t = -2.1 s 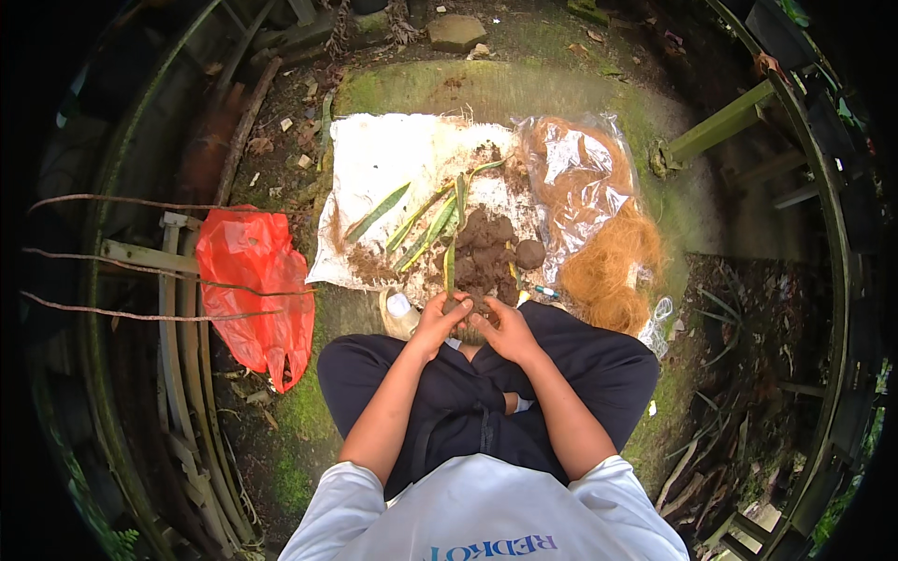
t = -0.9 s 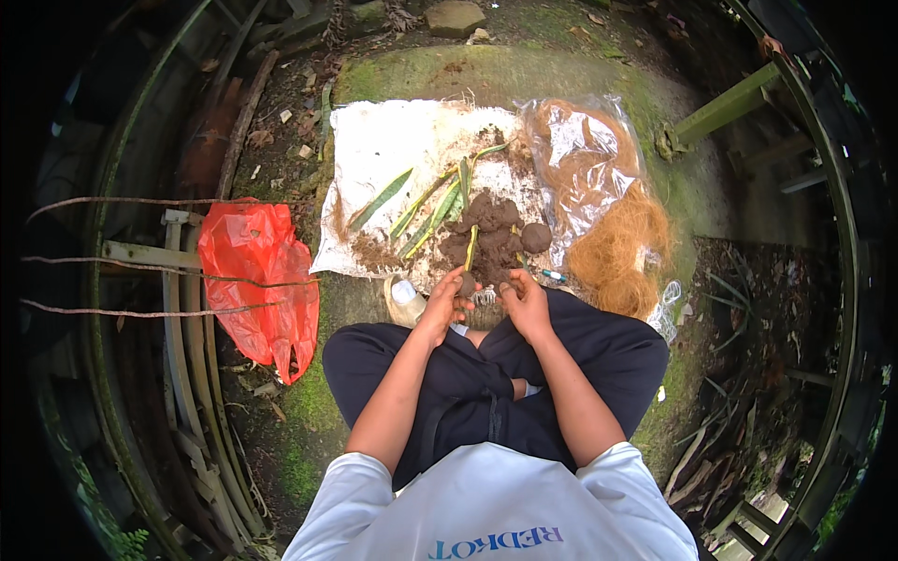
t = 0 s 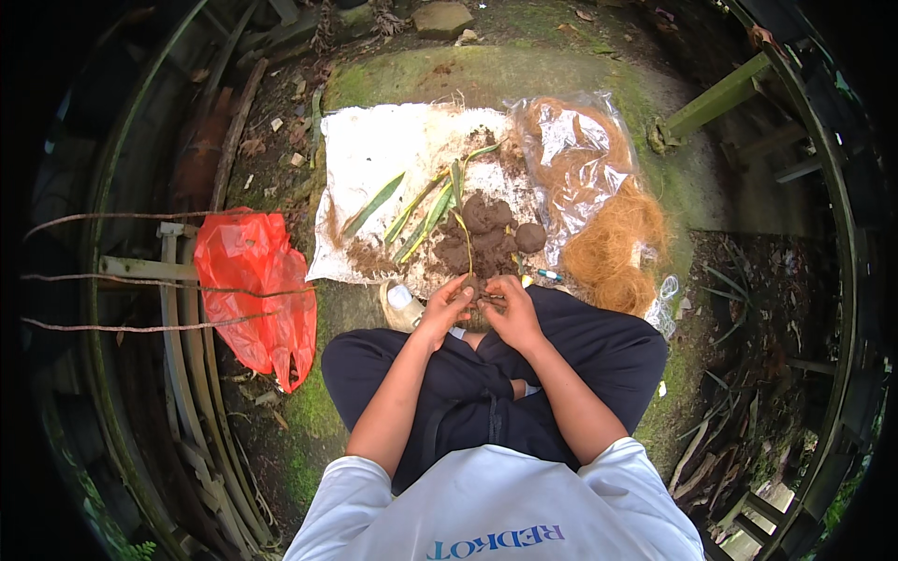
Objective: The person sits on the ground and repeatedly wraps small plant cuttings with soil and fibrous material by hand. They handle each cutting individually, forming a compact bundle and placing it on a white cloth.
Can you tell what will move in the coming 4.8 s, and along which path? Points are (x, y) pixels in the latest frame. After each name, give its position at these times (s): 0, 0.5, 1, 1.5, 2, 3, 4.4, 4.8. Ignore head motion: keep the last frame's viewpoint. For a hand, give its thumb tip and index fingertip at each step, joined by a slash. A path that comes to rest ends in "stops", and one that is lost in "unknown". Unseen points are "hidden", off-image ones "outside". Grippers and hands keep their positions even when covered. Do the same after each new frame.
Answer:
left hand: (471, 290)/(469, 275) (473, 293)/(472, 279) (473, 295)/(468, 279) (467, 288)/(466, 275) (465, 287)/(465, 276) (462, 284)/(468, 278) (481, 302)/(466, 274) (484, 310)/(471, 284)

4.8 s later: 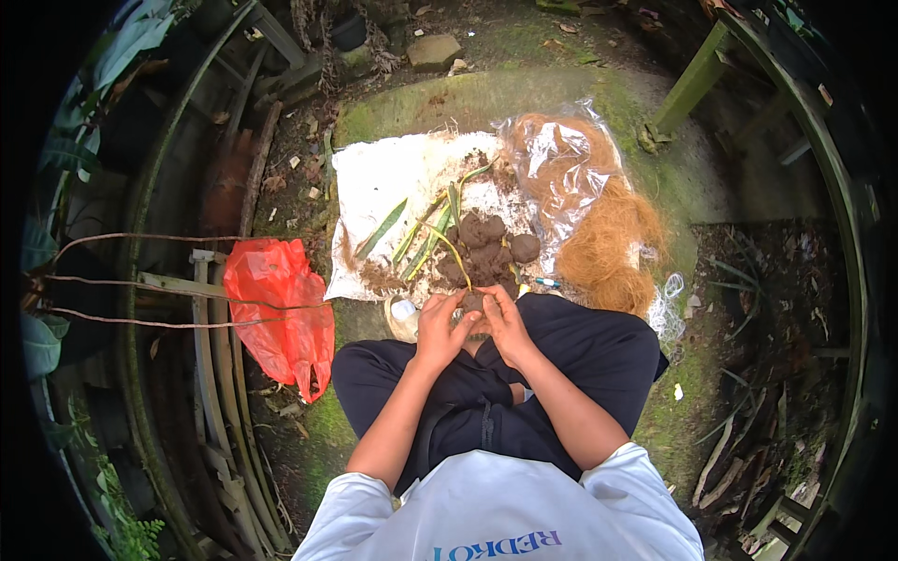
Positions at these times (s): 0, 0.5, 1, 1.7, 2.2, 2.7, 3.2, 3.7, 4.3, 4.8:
leaf cutting with soil ball: (471, 297) (465, 297) (481, 309) (486, 315) (486, 308) (481, 313) (483, 319) (492, 319) (472, 324) (484, 313)
left hand: (474, 316)/(462, 292) (466, 308)/(456, 285) (481, 324)/(473, 308) (481, 350)/(465, 307) (493, 340)/(470, 300) (492, 336)/(476, 298) (491, 343)/(482, 306) (488, 354)/(480, 331) (474, 344)/(460, 317) (476, 337)/(468, 307)
right hand: (484, 296)/(474, 292) (486, 293)/(462, 289) (497, 298)/(478, 296) (471, 322)/(468, 313) (489, 300)/(470, 300) (498, 297)/(463, 299) (489, 307)/(462, 303) (479, 333)/(466, 318) (478, 325)/(457, 329) (479, 317)/(467, 312)

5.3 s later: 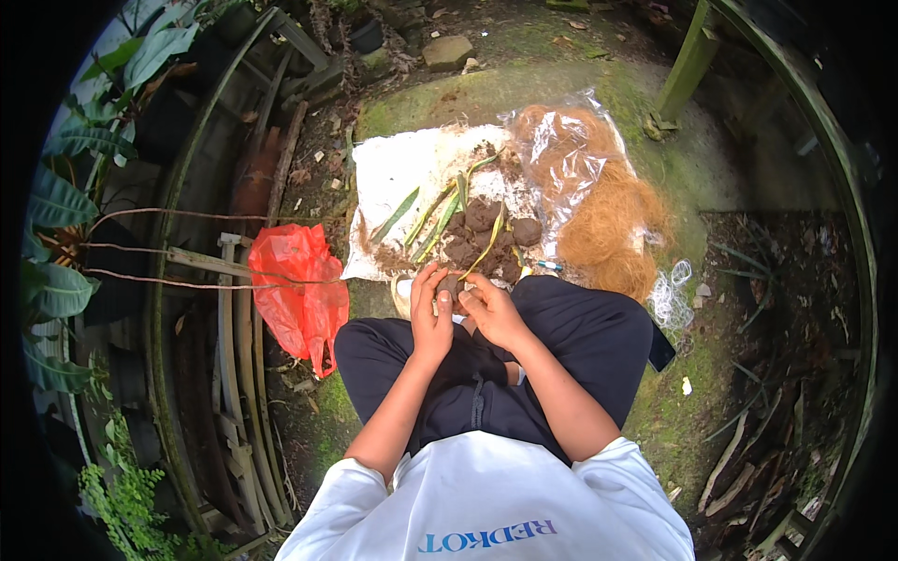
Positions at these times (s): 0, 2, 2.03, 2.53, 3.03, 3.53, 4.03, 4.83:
leaf cutting with soil ball: (453, 286) (443, 286) (440, 287) (441, 281) (440, 275) (449, 280) (435, 290) (466, 262)
lump of brown soil: hidden (500, 259) (498, 260) (521, 243) (504, 252) (475, 272) (501, 257) (500, 258)
left hand: (443, 289)/(440, 267) (428, 278)/(449, 274) (426, 279)/(447, 275) (419, 268)/(445, 273) (449, 268)/(452, 272) (458, 280)/(457, 271) (435, 281)/(437, 276) (480, 261)/(480, 252)
right hand: (460, 293)/(457, 284) (496, 269)/(503, 247) (495, 269)/(502, 249) (514, 247)/(519, 238) (500, 258)/(499, 247) (480, 275)/(474, 263) (502, 254)/(500, 241) (514, 253)/(503, 239)

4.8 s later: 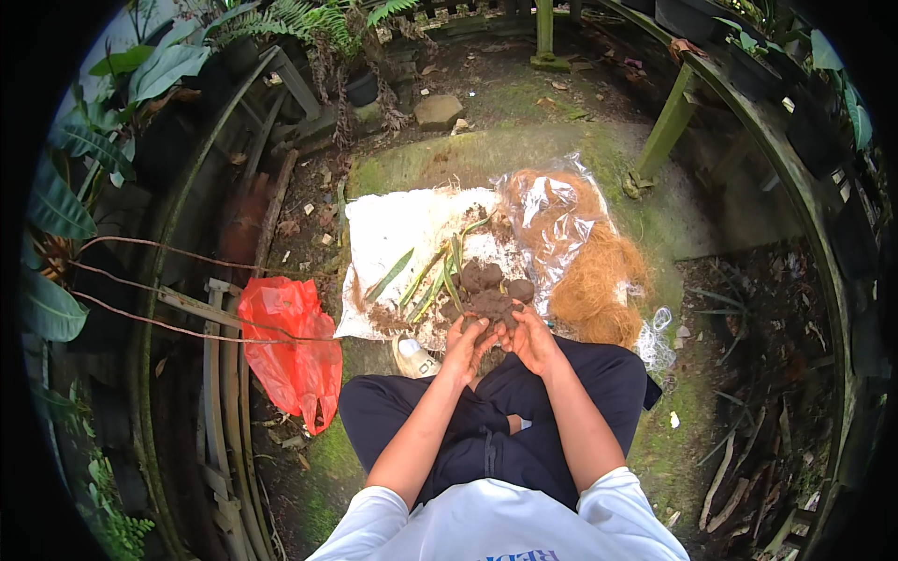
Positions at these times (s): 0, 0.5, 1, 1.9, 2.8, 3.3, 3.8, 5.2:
leaf cutting with soil ball: (469, 321) (426, 323) (444, 300) (428, 318) (431, 339) (446, 342) (468, 334) (464, 336)
lump of brown soil: (502, 317) (520, 305) (507, 308) (537, 299) (494, 316) (490, 341) (505, 345) (495, 332)
left hand: (484, 321)/(481, 311) (442, 322)/(437, 318) (462, 299)/(454, 288) (447, 313)/(437, 308) (424, 335)/(430, 330) (435, 335)/(457, 341) (464, 340)/(465, 327) (454, 331)/(467, 329)
right hand: (516, 312)/(504, 299) (531, 297)/(522, 282) (513, 299)/(502, 289) (543, 287)/(538, 284) (498, 311)/(493, 297) (491, 328)/(481, 330) (498, 328)/(495, 339) (491, 335)/(486, 321)

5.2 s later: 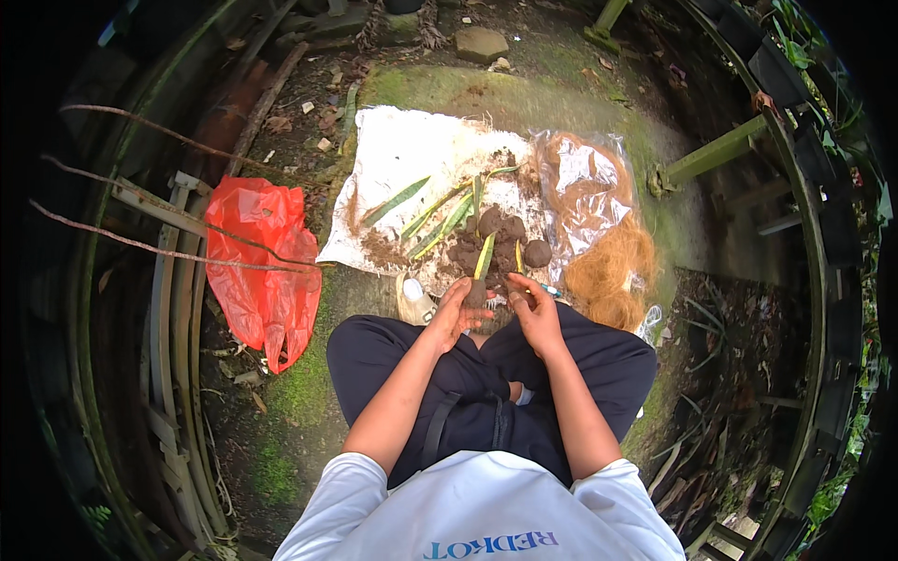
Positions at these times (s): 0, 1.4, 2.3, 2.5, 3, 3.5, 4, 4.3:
leaf cutting with soil ball: (476, 289) (476, 298) (480, 302) (480, 307) (504, 306) (528, 316) stops
lump of brown soil: (516, 293) (486, 302) hidden hidden hidden hidden hidden hidden
left hand: (468, 282)/(479, 281) (461, 281)/(474, 283) (489, 311)/(481, 296) (490, 322)/(476, 297) (513, 326)/(497, 290) (532, 338)/(520, 287) (518, 312)/(510, 283) (519, 311)/(515, 290)
right hand: (512, 295)/(508, 279) (487, 305)/(487, 297) (494, 302)/(479, 297) (500, 307)/(480, 297) (519, 307)/(490, 292) (533, 314)/(516, 301) (545, 310)/(526, 308) (545, 303)/(522, 298)

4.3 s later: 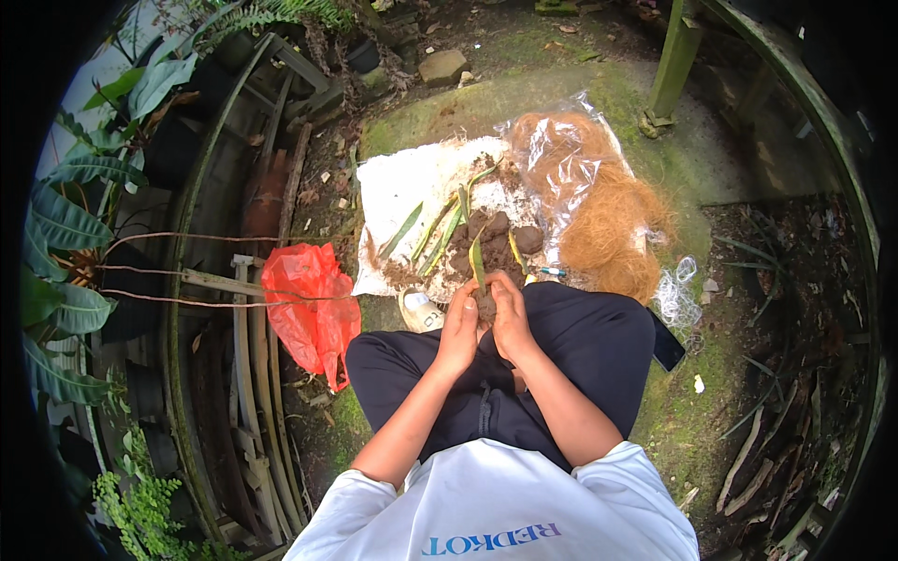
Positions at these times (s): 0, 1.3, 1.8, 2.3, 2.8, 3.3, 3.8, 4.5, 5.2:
leaf cutting with soil ball: (484, 300) (478, 294) (478, 304) (479, 306) (477, 307) (479, 294) (489, 293) (480, 293) (503, 304)
left hand: (467, 297)/(476, 280) (453, 289)/(477, 285) (464, 301)/(474, 283) (470, 300)/(482, 291) (453, 299)/(451, 278) (473, 315)/(451, 280) (475, 328)/(446, 280) (480, 318)/(467, 285) (491, 333)/(481, 297)
right hand: (496, 284)/(478, 286) (479, 299)/(474, 286) (485, 298)/(468, 280) (485, 301)/(470, 284) (487, 289)/(468, 297) (493, 278)/(472, 274) (481, 281)/(478, 287) (482, 280)/(476, 275) (497, 271)/(496, 290)

